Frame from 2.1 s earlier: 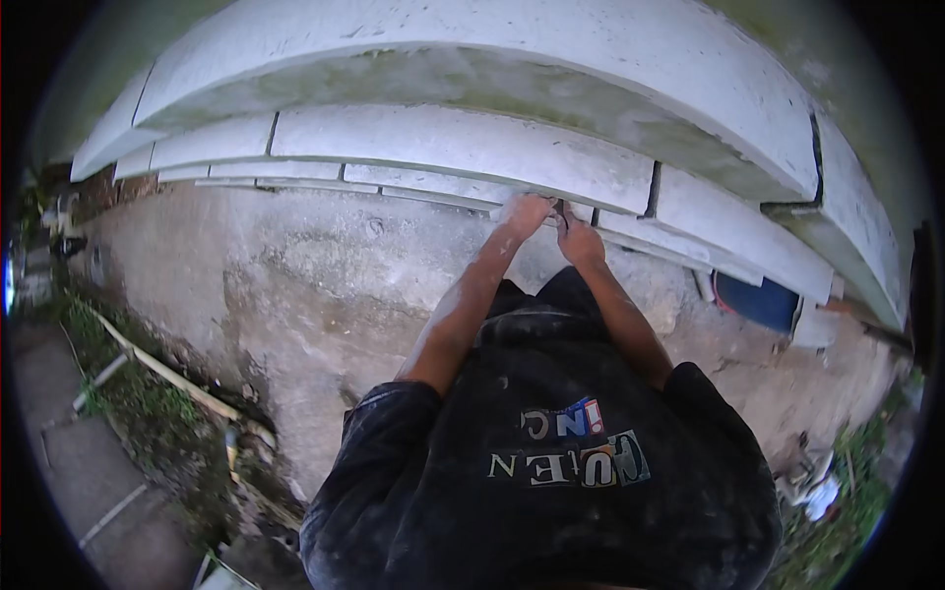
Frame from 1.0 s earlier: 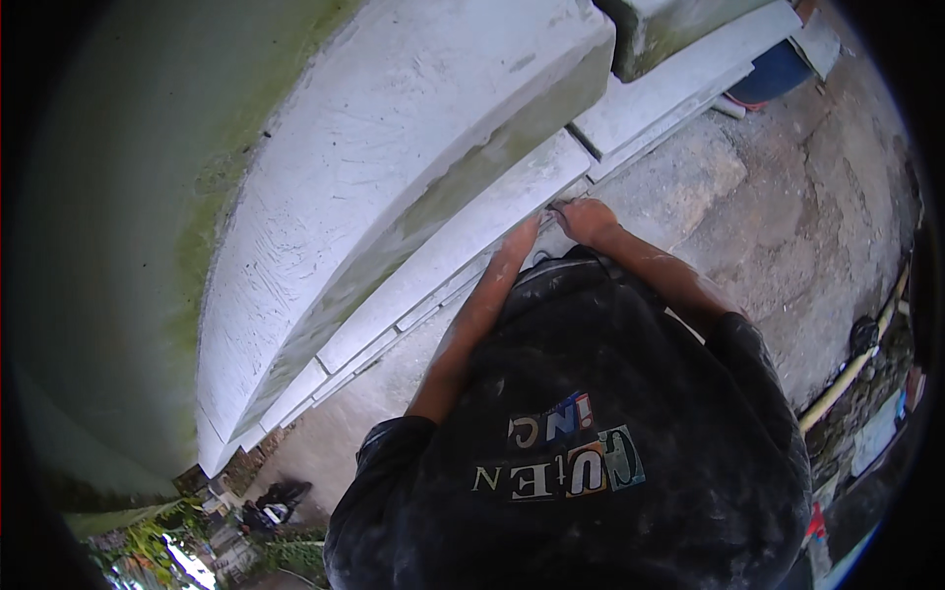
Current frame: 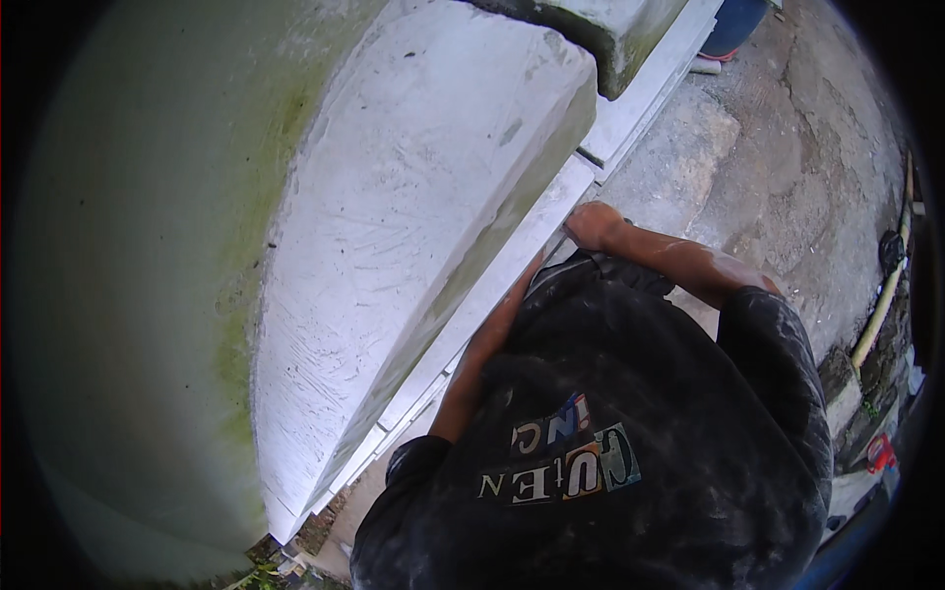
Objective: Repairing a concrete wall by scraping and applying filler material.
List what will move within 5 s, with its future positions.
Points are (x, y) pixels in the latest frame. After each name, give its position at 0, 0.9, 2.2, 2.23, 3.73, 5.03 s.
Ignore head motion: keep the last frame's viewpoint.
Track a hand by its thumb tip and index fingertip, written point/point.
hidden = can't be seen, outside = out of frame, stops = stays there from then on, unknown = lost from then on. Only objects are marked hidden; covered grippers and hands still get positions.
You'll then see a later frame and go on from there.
metal putty knife: (570, 218) (574, 215) (580, 184) (576, 181) (558, 180) (554, 188)
left hand: (534, 210)/(527, 192) (543, 226)/(535, 208) (584, 201)/(565, 199) (582, 201)/(563, 198) (570, 191)/(555, 189) (566, 198)/(548, 197)
right hand: (566, 231)/(575, 228) (573, 229)/(578, 227) (595, 192)/(574, 180) (592, 190)/(570, 179) (575, 178)/(553, 181) (570, 181)/(550, 182)

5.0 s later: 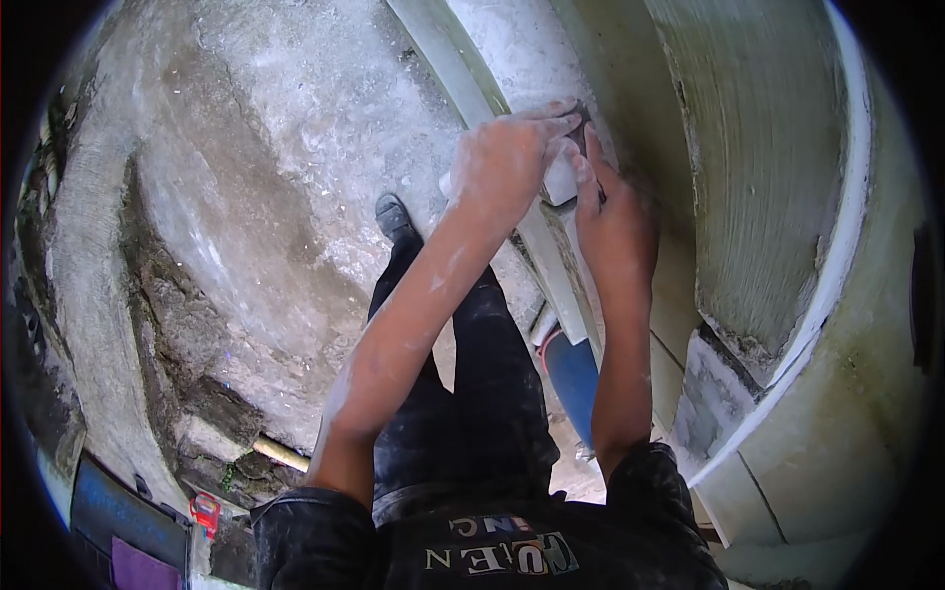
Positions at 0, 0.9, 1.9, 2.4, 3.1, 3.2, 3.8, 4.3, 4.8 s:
metal putty knife: (585, 149) (581, 158) (580, 168) (581, 159) (584, 159) (583, 157) (586, 154) (581, 146) (585, 132)
left hand: (560, 158)/(576, 132) (552, 156)/(565, 139) (558, 160)/(569, 144) (556, 155)/(566, 139) (557, 154)/(571, 137) (554, 152)/(573, 132) (555, 149)/(573, 124) (556, 149)/(568, 125) (553, 137)/(572, 113)
right hand: (583, 181)/(590, 147) (577, 187)/(583, 150) (572, 184)/(582, 153) (575, 185)/(583, 151) (576, 180)/(587, 148) (577, 178)/(588, 146) (579, 169)/(586, 139) (577, 171)/(585, 139) (577, 161)/(584, 131)

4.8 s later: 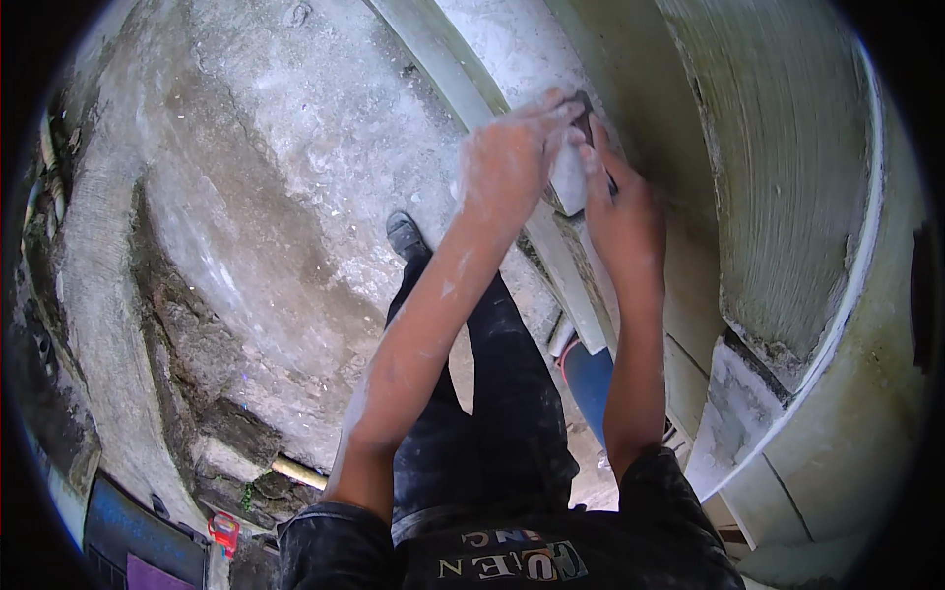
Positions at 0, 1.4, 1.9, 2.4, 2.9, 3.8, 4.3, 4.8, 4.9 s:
metal putty knife: (589, 136) (595, 185) (595, 143) (594, 165) (591, 156) (591, 154) (595, 141) (595, 160) (596, 182)
left hand: (557, 143)/(575, 117) (569, 189)/(583, 164) (568, 143)/(580, 129) (564, 152)/(571, 138) (564, 147)/(569, 141) (563, 146)/(574, 133) (562, 138)/(574, 128) (560, 133)/(568, 121) (557, 137)/(565, 124)
right hand: (583, 166)/(588, 135) (591, 206)/(597, 172) (586, 169)/(599, 136) (584, 177)/(597, 146) (585, 174)/(598, 144) (588, 171)/(600, 142) (585, 160)/(597, 132) (581, 178)/(601, 136) (582, 215)/(602, 166)

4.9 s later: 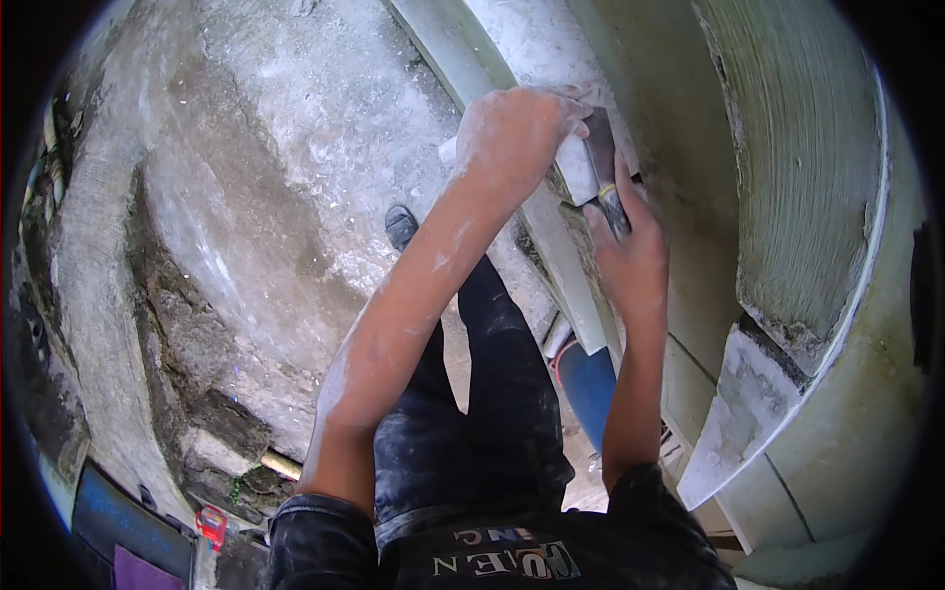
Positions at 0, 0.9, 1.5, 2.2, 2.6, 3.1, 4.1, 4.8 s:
metal putty knife: (605, 174) (615, 197) stops
bunch of rolled gray sandpaper: (449, 152) (539, 231) hidden hidden hidden hidden hidden hidden
left hand: (568, 126)/(576, 114) (535, 173)/(522, 123) (600, 204)/(606, 164) (602, 204)/(610, 160) (604, 200)/(608, 156) (598, 206)/(609, 162) (598, 194)/(602, 151) (595, 206)/(606, 160)
right hand: (590, 206)/(612, 159) (615, 232)/(627, 195) (619, 229)/(629, 194) (619, 223)/(630, 189) (616, 216)/(628, 184) (617, 220)/(627, 189) (614, 214)/(627, 180) (616, 222)/(622, 192)

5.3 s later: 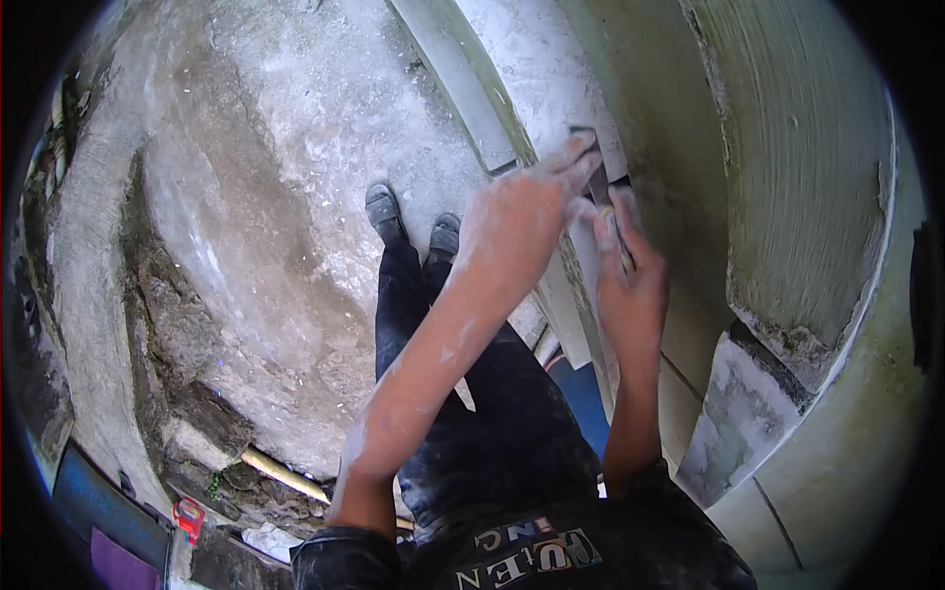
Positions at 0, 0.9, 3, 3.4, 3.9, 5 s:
metal putty knife: (601, 198) (600, 181) (590, 147) (595, 172) stops
left hand: (579, 205)/(585, 158) (573, 186)/(588, 147) (573, 162)/(581, 123) (561, 175)/(580, 134) (562, 171)/(579, 130) (565, 170)/(587, 126)
right hand: (596, 223)/(612, 187) (595, 208)/(609, 179) (590, 178)/(602, 150) (591, 196)/(600, 169) (587, 194)/(596, 167) (590, 189)/(602, 159)

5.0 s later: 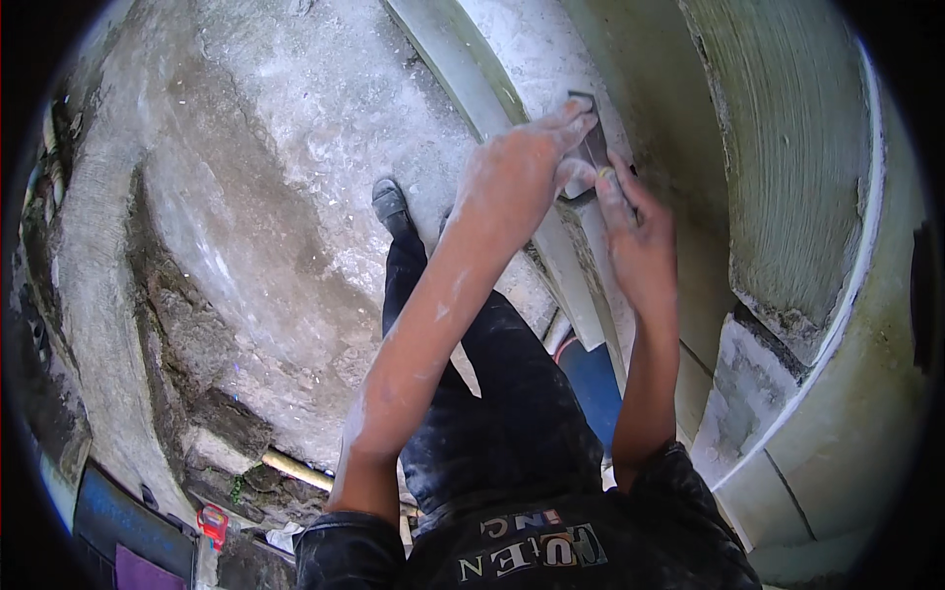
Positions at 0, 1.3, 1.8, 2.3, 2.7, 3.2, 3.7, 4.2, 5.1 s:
metal putty knife: (600, 159) (606, 177) (602, 190) (595, 161) (607, 188) (600, 148) (617, 200) (586, 190) (577, 147)
bunch of rolled gray sandpaper: hidden hidden hidden hidden hidden hidden (485, 205) (395, 259) (540, 129)
left hand: (573, 163)/(592, 120) (574, 183)/(594, 138) (579, 193)/(592, 144) (572, 167)/(592, 128) (588, 187)/(598, 136) (573, 160)/(583, 129) (517, 171)/(496, 123) (403, 212)/(412, 200) (547, 144)/(579, 113)
right hand: (598, 181)/(607, 151) (601, 202)/(610, 173) (595, 211)/(608, 176) (587, 198)/(600, 166) (599, 201)/(612, 166) (597, 184)/(605, 156) (607, 242)/(627, 205) (588, 221)/(609, 189) (565, 173)/(589, 136)

